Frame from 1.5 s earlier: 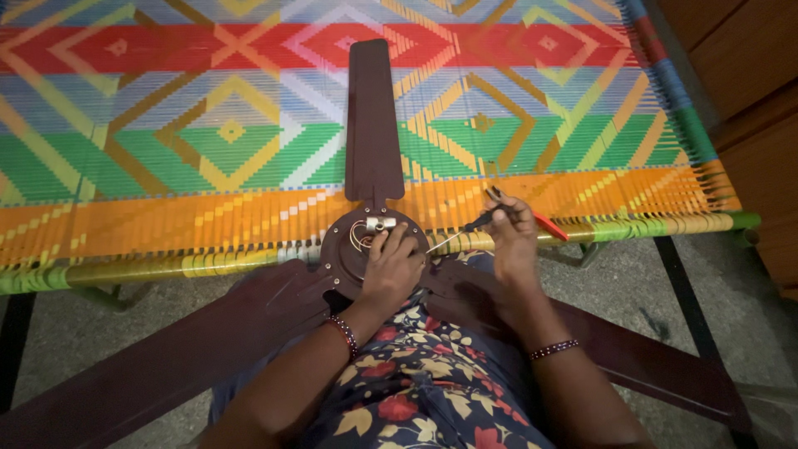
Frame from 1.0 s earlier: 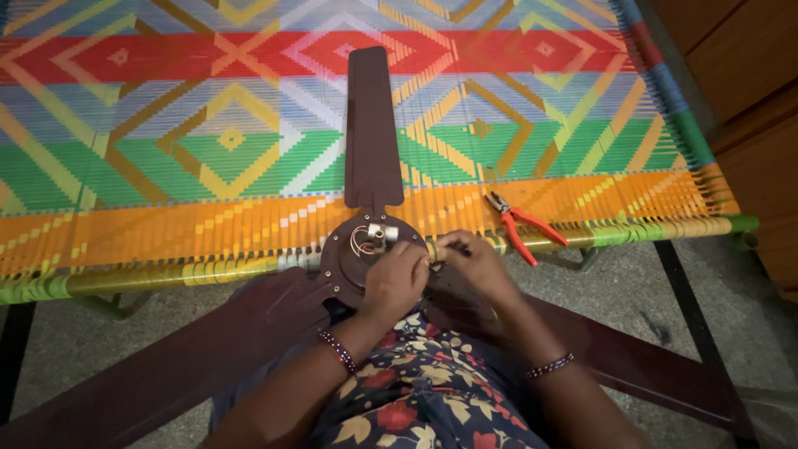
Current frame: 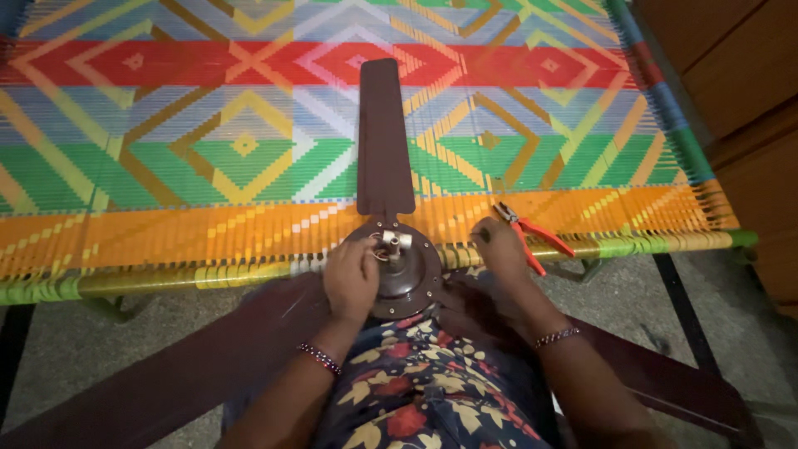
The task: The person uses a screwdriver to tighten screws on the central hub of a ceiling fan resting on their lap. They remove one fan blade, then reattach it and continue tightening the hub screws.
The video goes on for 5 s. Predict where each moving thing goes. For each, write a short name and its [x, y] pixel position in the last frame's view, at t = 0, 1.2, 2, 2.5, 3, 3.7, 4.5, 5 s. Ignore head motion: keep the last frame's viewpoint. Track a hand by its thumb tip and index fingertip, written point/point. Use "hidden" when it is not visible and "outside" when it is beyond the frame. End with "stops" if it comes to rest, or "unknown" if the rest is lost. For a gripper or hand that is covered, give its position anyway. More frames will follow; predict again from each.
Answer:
small metal screw: [473, 237] [458, 206] [476, 220] stops
left hand: [369, 251]/[372, 243] [361, 259]/[348, 237] [363, 260]/[352, 239] [363, 260]/[351, 239] [363, 258]/[351, 238] [363, 253]/[350, 234] [322, 296]/[320, 273] [330, 289]/[327, 264]
right hand: [472, 236]/[477, 232] [462, 221]/[462, 220] [556, 183]/[552, 170] [478, 208]/[476, 197] [482, 218]/[484, 209] [571, 245]/[576, 241] [503, 256]/[496, 231] [483, 250]/[484, 235]

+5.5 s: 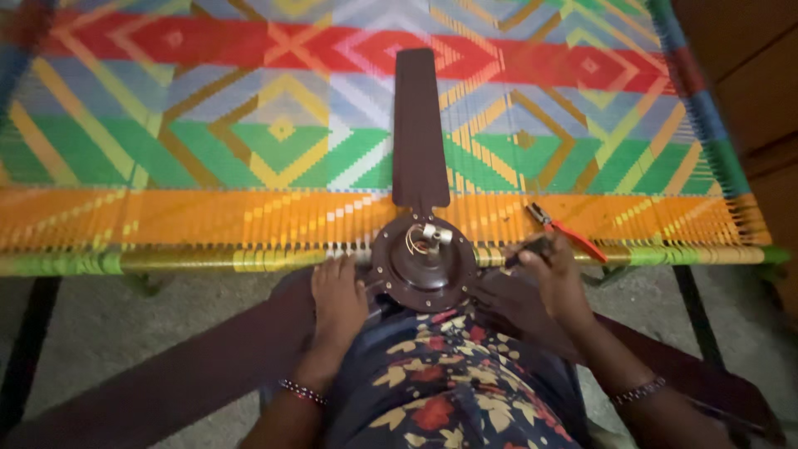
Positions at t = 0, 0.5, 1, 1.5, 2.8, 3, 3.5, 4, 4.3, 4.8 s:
black-handled screwdriver: [514, 258] [508, 267] [487, 265] [500, 262] [488, 268] stops
left hand: [361, 283]/[351, 254] [364, 281]/[355, 257] [363, 280]/[358, 258] [369, 277]/[360, 259] [373, 278]/[363, 272] stops
right hand: [524, 254]/[532, 242] [522, 261]/[529, 249] [494, 259]/[496, 243] [516, 249]/[521, 237] [502, 266]/[496, 264] [504, 267]/[494, 263] [489, 259]/[483, 248] [498, 253]/[494, 236] [496, 259]/[498, 233] [494, 260]/[496, 249]

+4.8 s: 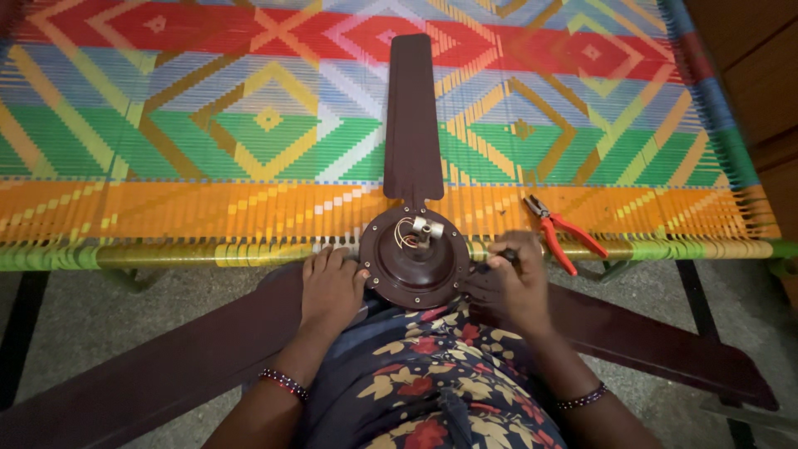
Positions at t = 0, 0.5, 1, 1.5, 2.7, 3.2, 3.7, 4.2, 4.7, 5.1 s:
left hand: [365, 272]/[355, 268] [363, 273]/[353, 267] [369, 276]/[354, 265] [384, 292]/[353, 267] stops
right hand: [493, 258]/[495, 247] [494, 264]/[483, 243] [500, 248]/[510, 226] [498, 254]/[494, 237] [518, 240]/[514, 223] [508, 244]/[508, 228] [509, 250]/[502, 238] [502, 255]/[493, 242] [494, 257]/[488, 249] [506, 251]/[493, 241]

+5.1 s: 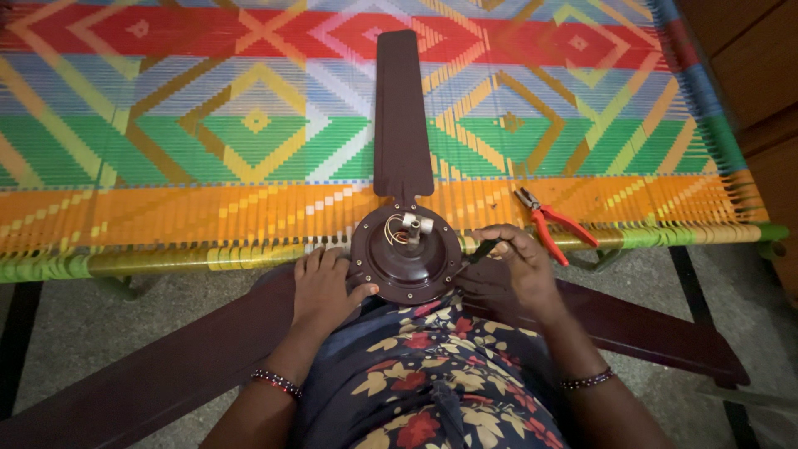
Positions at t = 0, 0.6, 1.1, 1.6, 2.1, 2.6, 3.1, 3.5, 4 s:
left hand: [375, 288]/[345, 265] [374, 287]/[346, 265] [375, 286]/[346, 267] [374, 287]/[347, 266] [375, 287]/[346, 267] [375, 288]/[347, 266] [376, 288]/[347, 268] [402, 303]/[398, 280] [409, 325]/[415, 317]
right hand: [496, 244]/[483, 235] [486, 248]/[476, 238] [485, 251]/[476, 240] [499, 248]/[484, 243] [488, 250]/[485, 235] [502, 243]/[490, 233] [490, 253]/[484, 240] [485, 254]/[477, 243] [478, 262]/[479, 248]

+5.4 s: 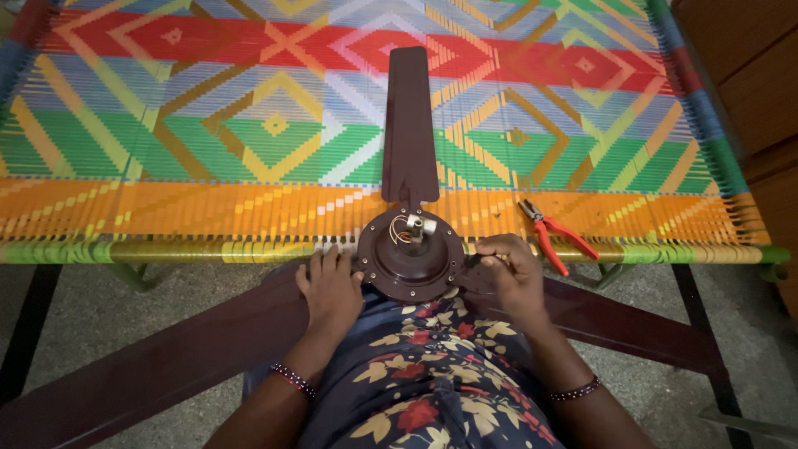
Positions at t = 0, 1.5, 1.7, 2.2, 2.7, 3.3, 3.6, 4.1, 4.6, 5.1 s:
black-handled screwdriver: [471, 261] [467, 265] [467, 263] [469, 260] [470, 259] [468, 263] [468, 262] [468, 262] [473, 262] [521, 266]
left hand: [358, 275]/[347, 250] [360, 273]/[351, 260] [360, 272]/[351, 260] [359, 271]/[351, 259] [391, 274]/[391, 261] [439, 287]/[452, 274] [433, 287]/[452, 271] [432, 288]/[450, 269] [440, 280]/[443, 270] [448, 280]/[449, 276]
right hand: [484, 258]/[482, 249] [477, 264]/[465, 251] [469, 268]/[472, 251] [480, 261]/[476, 248] [484, 255]/[475, 242] [477, 263]/[471, 247] [474, 267]/[471, 247] [478, 262]/[474, 244] [485, 260]/[482, 241] [537, 233]/[532, 216]

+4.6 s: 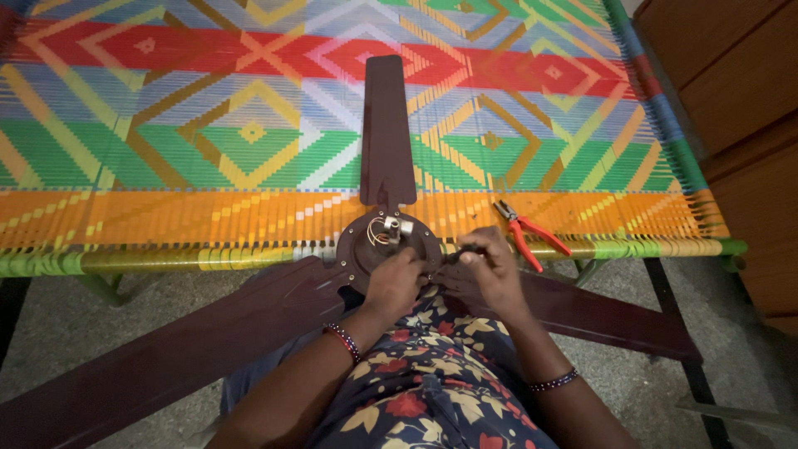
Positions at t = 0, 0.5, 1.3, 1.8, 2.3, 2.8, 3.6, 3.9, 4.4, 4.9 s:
black-handled screwdriver: [454, 258] [500, 263] hidden hidden hidden hidden hidden hidden hidden hidden
brown fan blade: [569, 308] [569, 308] [571, 306] [576, 308] [583, 328] [585, 330] [565, 320] [563, 314] [568, 309] [568, 309]
small metal screw: hidden hidden hidden hidden hidden hidden [430, 282] [433, 285] [437, 287] [485, 227]
left hand: [423, 279]/[426, 269] [430, 278]/[432, 274] [423, 279]/[434, 273] [422, 294]/[426, 293] [424, 313]/[424, 303] [433, 303]/[434, 299] [427, 282]/[426, 279] [428, 284]/[428, 282] [431, 288]/[429, 284] [440, 297]/[436, 290]
right hand: [465, 256]/[461, 238] [514, 230]/[509, 214] [456, 276]/[462, 261] [454, 282]/[462, 266] [453, 293]/[461, 277] [455, 288]/[462, 273] [447, 299]/[451, 278] [438, 298]/[444, 278] [441, 291]/[442, 283] [482, 229]/[489, 228]

